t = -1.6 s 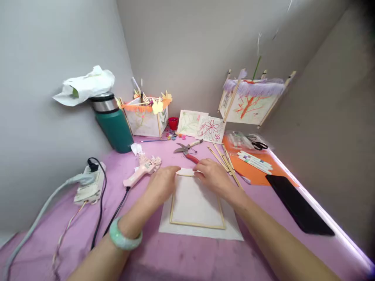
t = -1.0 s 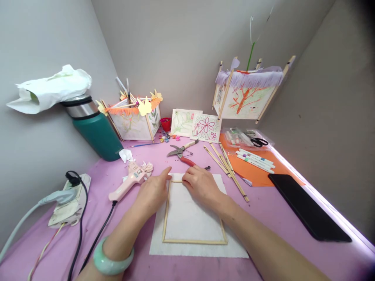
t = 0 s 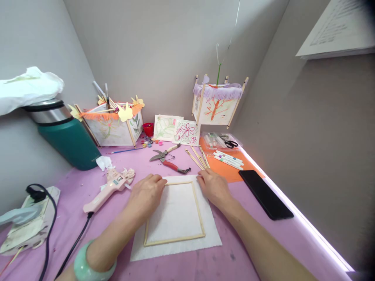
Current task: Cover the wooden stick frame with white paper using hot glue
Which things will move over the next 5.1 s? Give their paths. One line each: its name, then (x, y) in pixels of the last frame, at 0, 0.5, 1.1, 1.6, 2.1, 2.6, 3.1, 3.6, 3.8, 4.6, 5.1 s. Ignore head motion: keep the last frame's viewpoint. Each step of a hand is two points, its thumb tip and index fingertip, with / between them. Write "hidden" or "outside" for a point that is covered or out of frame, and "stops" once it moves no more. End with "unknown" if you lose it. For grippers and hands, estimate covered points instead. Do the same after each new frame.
pink hot glue gun: (111, 186) (111, 186) (111, 186) (111, 186) (111, 186) (111, 186) (111, 186) (111, 186) (111, 186) (134, 190) (244, 242)
left hand: (161, 184)/(166, 184) (165, 183)/(166, 188) (166, 183)/(166, 188) (138, 225)/(142, 206) outside/(149, 244) (149, 267)/(146, 230) (131, 232)/(144, 212) (133, 245)/(140, 222) (111, 228)/(118, 212) (104, 238)/(100, 200) outside/(116, 249)
right hand: (200, 176)/(200, 178) (199, 176)/(199, 178) (198, 177)/(198, 178) (212, 214)/(207, 202) (203, 259)/(204, 221) (205, 249)/(204, 210) (205, 213)/(200, 195) (213, 231)/(206, 209) (222, 239)/(217, 214) (228, 257)/(222, 228) outside/(190, 273)

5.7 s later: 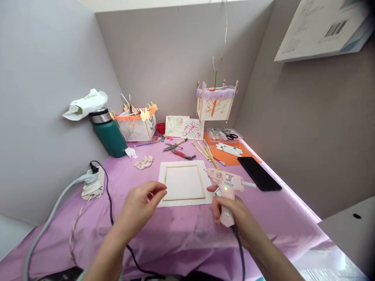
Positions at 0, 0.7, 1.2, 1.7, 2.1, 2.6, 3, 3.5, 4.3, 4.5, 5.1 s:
pink hot glue gun: (226, 186) (199, 228) (194, 225) (194, 225) (195, 224) (198, 223) (215, 222) (210, 196) (218, 185) (206, 181) (187, 179)
left hand: (162, 194)/(164, 195) (174, 196)/(176, 200) (174, 196)/(176, 200) (174, 196)/(176, 200) (174, 196)/(176, 199) (174, 196)/(176, 200) (173, 196)/(176, 198) (184, 215)/(185, 199) (172, 191)/(174, 184) (173, 170)/(175, 168) (174, 165)/(175, 168)
right hand: (217, 196)/(209, 189) (217, 245)/(203, 233) (211, 238)/(203, 230) (211, 234)/(202, 225) (210, 233)/(206, 232) (214, 235)/(210, 234) (221, 234)/(217, 234) (203, 207)/(197, 194) (208, 194)/(204, 197) (206, 189)/(207, 193) (197, 184)/(197, 180)

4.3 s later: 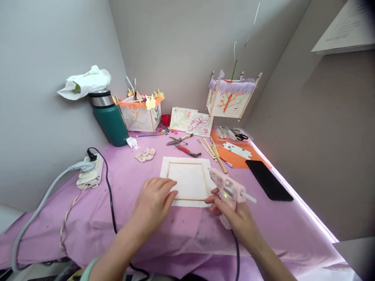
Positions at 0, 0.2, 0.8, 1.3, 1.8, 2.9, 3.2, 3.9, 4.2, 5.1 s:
pink hot glue gun: (227, 190) (214, 184) (191, 176) (188, 175) (188, 174) (210, 166) (218, 155) (194, 156) (195, 155) (136, 148)
left hand: (175, 191)/(178, 182) (177, 166)/(179, 165) (177, 161)/(177, 164) (177, 160)/(178, 164) (176, 160)/(177, 163) (176, 160)/(179, 162) (167, 161)/(176, 161) (179, 176)/(181, 165) (179, 174)/(180, 160) (137, 159)/(133, 162)
right hand: (216, 199)/(209, 200) (213, 192)/(213, 197) (202, 184)/(202, 180) (201, 182)/(200, 180) (199, 180)/(199, 179) (215, 176)/(213, 179) (211, 165)/(209, 169) (194, 166)/(193, 165) (196, 164)/(193, 162) (207, 173)/(200, 173)

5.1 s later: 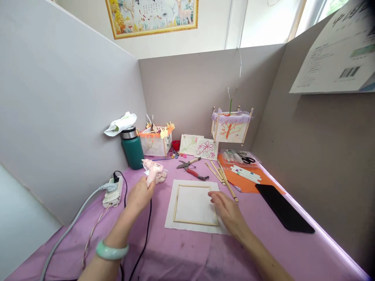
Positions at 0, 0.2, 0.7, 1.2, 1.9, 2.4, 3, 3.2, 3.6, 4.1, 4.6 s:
pink hot glue gun: (153, 171) (150, 178) stops
long bamboo stick: (228, 183) (228, 183) (228, 183) (228, 183) (228, 183) (228, 183) (228, 183) (228, 183) (228, 183) (229, 183) (224, 173)
left hand: (153, 180)/(149, 184) (150, 184)/(144, 187) (182, 213)/(181, 197) (181, 213)/(179, 193) (183, 217)/(181, 197) (183, 215)/(179, 195) (171, 207)/(173, 198) stops
right hand: (214, 194)/(208, 195) (222, 192)/(218, 194) (209, 211)/(209, 195) (210, 210)/(212, 192) (208, 212)/(210, 194) (209, 210)/(212, 194) (225, 205)/(221, 195) (224, 204)/(220, 195) (237, 199)/(235, 190) (238, 193)/(239, 194) (228, 182)/(232, 183)

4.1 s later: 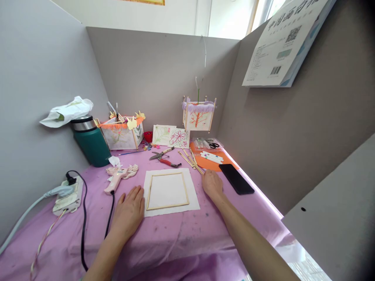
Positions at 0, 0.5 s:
long bamboo stick: (197, 167) (192, 159)
right hand: (205, 174)/(206, 175) (197, 166)/(200, 167)

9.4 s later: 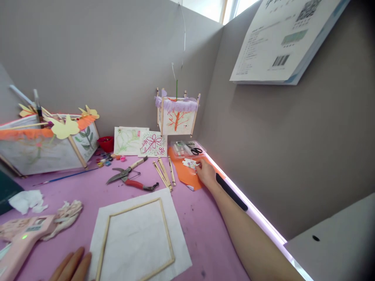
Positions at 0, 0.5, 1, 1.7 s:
right hand: (197, 166)/(196, 164) (191, 171)/(191, 174) (183, 181)/(189, 186) (185, 236)/(183, 237)

